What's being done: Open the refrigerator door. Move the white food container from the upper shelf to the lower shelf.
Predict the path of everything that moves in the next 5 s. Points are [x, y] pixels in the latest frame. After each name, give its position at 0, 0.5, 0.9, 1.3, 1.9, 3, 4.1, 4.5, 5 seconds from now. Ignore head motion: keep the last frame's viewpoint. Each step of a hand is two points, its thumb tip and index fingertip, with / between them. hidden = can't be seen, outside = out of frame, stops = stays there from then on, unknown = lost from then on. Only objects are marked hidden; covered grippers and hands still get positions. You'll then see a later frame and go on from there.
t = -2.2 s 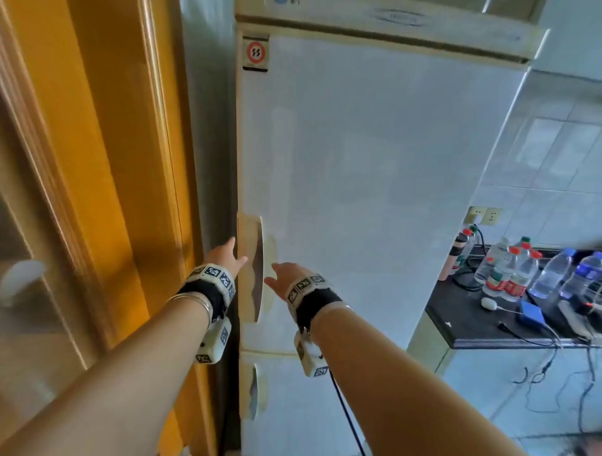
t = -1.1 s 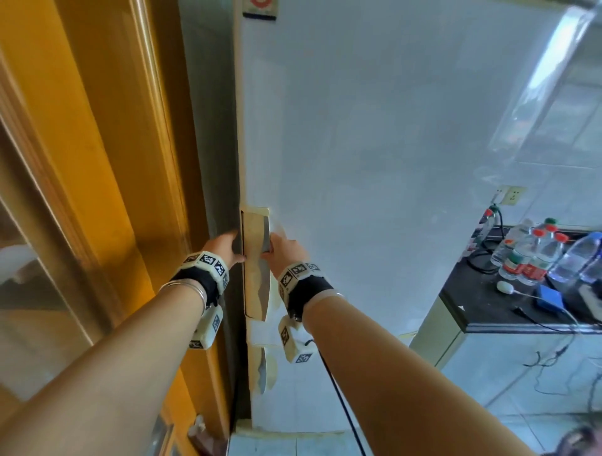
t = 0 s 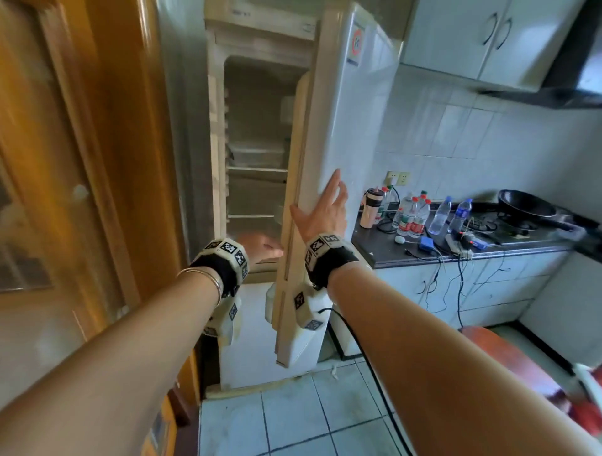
white refrigerator door: [334, 183] [397, 207] [428, 205] [437, 202] [366, 164] stops
white food container with label: [254, 155] [254, 155] [254, 155] [254, 155] [254, 155] [254, 155] [268, 154] [265, 154] [266, 158]
left hand: [283, 252]/[282, 251] [344, 264]/[333, 253] [381, 273]/[368, 268] [376, 272]/[362, 266] [275, 246]/[271, 243] [250, 154]/[248, 155] [261, 149]/[255, 144] [248, 146]/[240, 147] [252, 149]/[245, 156]
right hand: [292, 205]/[338, 171] [422, 229]/[444, 220] [524, 258]/[526, 239] [522, 235]/[543, 223] [323, 242]/[329, 230] [274, 159]/[275, 161] [278, 150]/[284, 146] [275, 150]/[289, 143] [275, 151]/[283, 155]

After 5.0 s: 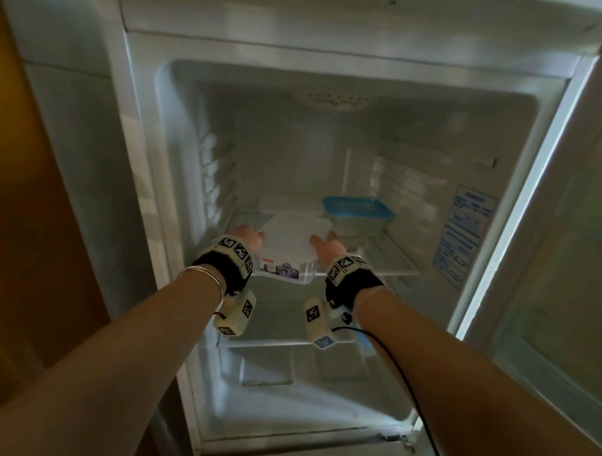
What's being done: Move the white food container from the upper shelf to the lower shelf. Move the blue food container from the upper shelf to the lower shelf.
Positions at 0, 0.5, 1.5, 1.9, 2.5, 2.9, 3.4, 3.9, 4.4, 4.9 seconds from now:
white food container with label: [290, 246] [281, 254] [288, 348] [275, 324] [263, 310] [259, 308] stops
left hand: [264, 233]/[254, 243] [262, 254]/[236, 250] [257, 349]/[251, 359] [248, 324]/[242, 325] [238, 310]/[232, 300] [259, 320]/[246, 304] [253, 319]/[245, 297] [257, 313]/[247, 302] [264, 258]/[269, 261] [275, 213]/[269, 213]
right hand: [307, 237]/[323, 236] [292, 257]/[307, 244] [300, 344]/[322, 328] [288, 325]/[308, 303] [271, 309]/[292, 290] [266, 332]/[291, 297] [260, 326]/[283, 293] [279, 309]/[292, 292] [296, 268]/[301, 272] [308, 219]/[318, 216]

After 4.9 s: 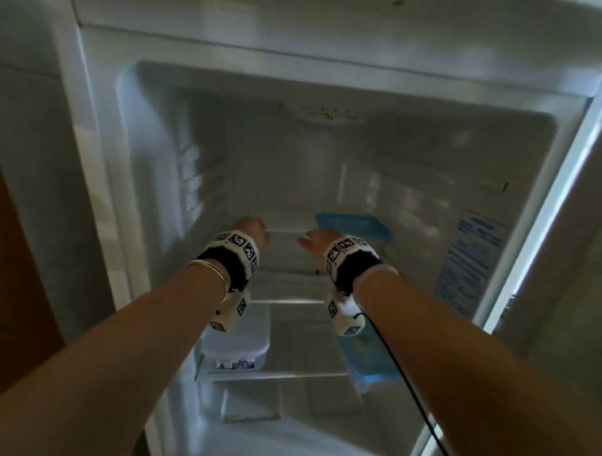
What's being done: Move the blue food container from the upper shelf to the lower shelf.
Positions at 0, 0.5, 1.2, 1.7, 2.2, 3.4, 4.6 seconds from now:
plain white food container: [285, 228] [285, 228] [270, 236] [273, 242] [279, 243] [265, 261] [241, 253]
left hand: [264, 234]/[258, 232] [262, 222]/[252, 213] [234, 248]/[237, 230] [230, 258]/[236, 238] [265, 230]/[249, 224] [251, 260]/[232, 252] unknown
right hand: [300, 240]/[310, 236] [298, 223]/[309, 218] [297, 229]/[307, 226] [290, 236]/[301, 238] [290, 247]/[293, 237] [279, 254]/[293, 252] unknown

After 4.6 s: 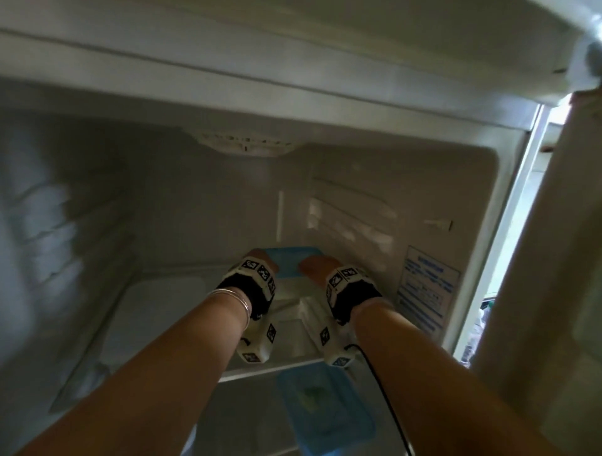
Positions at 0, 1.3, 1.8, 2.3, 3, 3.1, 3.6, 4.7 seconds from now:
plain white food container: [155, 320] [155, 320] [155, 320] [155, 320] [155, 320] [155, 320] [154, 330] outside
blue-lidded food container: hidden [270, 280] [270, 291] [278, 305] stops

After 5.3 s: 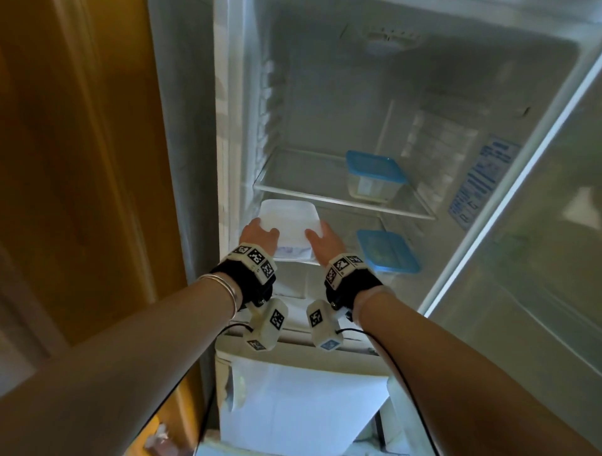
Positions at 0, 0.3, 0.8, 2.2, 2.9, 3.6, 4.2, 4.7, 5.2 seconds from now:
blue-lidded food container: [375, 176] [375, 176] [375, 176] [375, 176] [373, 172] [372, 178] [364, 211] [342, 250] [332, 248]
left hand: [273, 230]/[263, 225] [271, 215]/[262, 202] [272, 211]/[259, 198] [328, 200]/[323, 200] [355, 159]/[347, 179] [356, 172]/[349, 188] [346, 208]/[339, 217] [326, 249]/[321, 256] [318, 246]/[311, 256]
right hand: [307, 229]/[314, 223] [301, 217]/[313, 210] [298, 212]/[311, 207] [352, 197]/[349, 198] [397, 169]/[401, 180] [389, 175]/[394, 181] [387, 219]/[393, 215] [360, 254]/[373, 252] [343, 248]/[358, 252]

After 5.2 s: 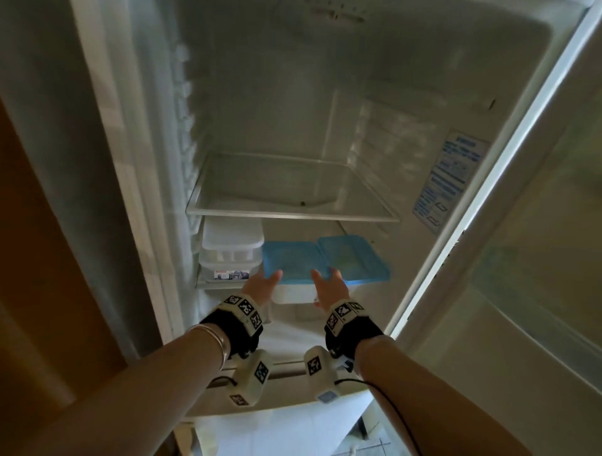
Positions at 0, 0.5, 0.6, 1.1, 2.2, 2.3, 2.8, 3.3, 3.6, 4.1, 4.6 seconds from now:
blue-lidded food container: [294, 268] [292, 266] [292, 267] [290, 265] [287, 247] stops
blue-lidded container with green food: [354, 260] [354, 260] [354, 260] [354, 260] [354, 260] [354, 260] [356, 257] [342, 244] [341, 244] [341, 252] [341, 252]
left hand: [280, 272]/[272, 281] [278, 270]/[274, 275] [280, 272]/[273, 274] [292, 283]/[287, 268] [297, 267]/[296, 254] [312, 273]/[312, 258] [349, 281]/[340, 262] [328, 267]/[323, 252] [326, 265]/[322, 250] [313, 275]/[307, 260] [313, 397]/[307, 367]
right hand: [308, 268]/[324, 267] [308, 269]/[326, 264] [308, 271]/[324, 262] [305, 285]/[307, 264] [320, 265]/[322, 249] [334, 268]/[337, 255] [349, 283]/[357, 262] [341, 268]/[344, 249] [340, 267]/[343, 247] [343, 278]/[346, 262] [357, 401]/[362, 378]

